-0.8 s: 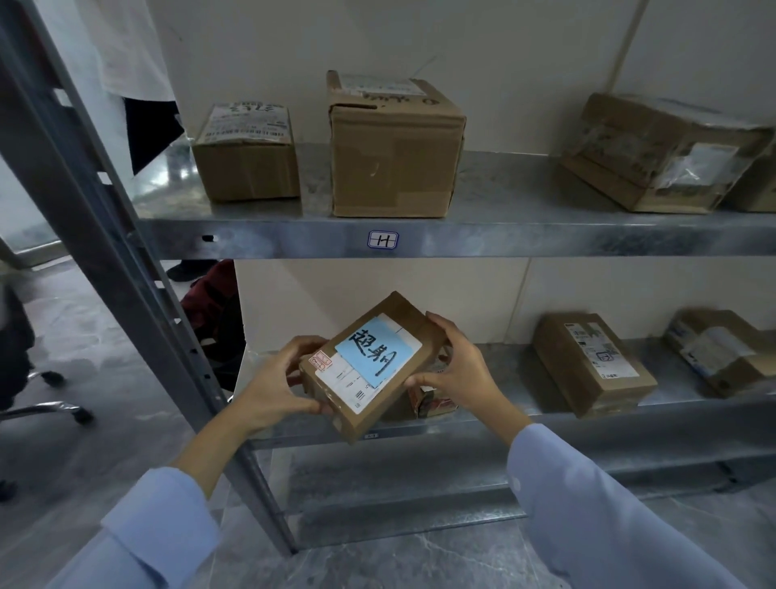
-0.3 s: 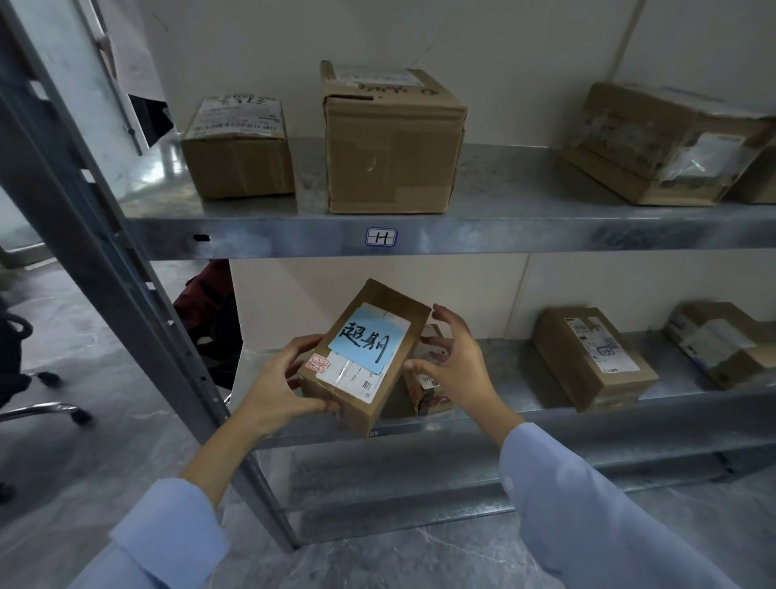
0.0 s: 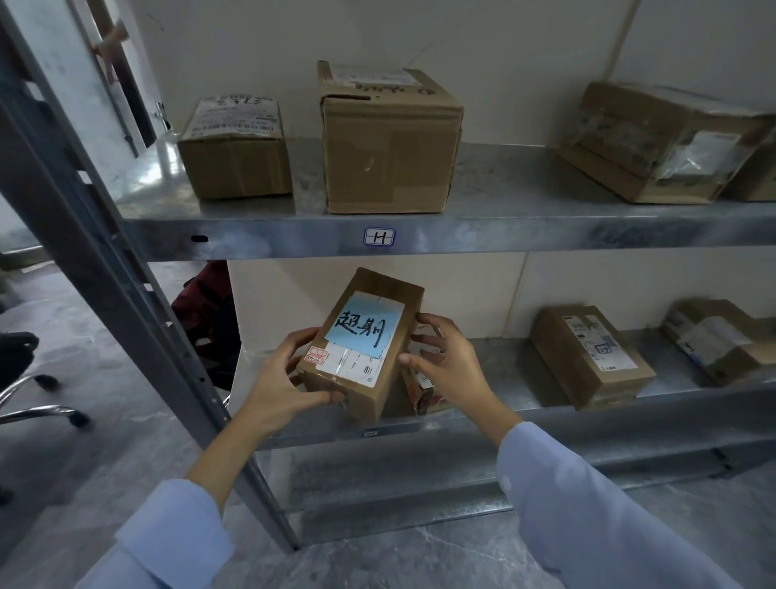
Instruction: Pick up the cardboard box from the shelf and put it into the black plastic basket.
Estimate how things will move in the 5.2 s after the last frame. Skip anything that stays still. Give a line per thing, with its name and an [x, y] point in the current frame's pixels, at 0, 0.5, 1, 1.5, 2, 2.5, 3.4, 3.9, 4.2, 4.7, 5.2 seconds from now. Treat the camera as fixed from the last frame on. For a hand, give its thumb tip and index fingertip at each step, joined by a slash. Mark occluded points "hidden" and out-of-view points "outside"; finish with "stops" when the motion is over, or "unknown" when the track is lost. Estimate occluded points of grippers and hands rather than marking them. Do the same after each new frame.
small cardboard box with blue note: [363, 341] [394, 328] [540, 342] outside outside hidden hidden hidden hidden outside outside
left hand: [344, 397]/[324, 333] [376, 384]/[356, 322] [503, 399]/[498, 329] outside outside unknown
right hand: [398, 356]/[417, 316] [407, 388]/[435, 325] [515, 409]/[580, 341] outside outside unknown

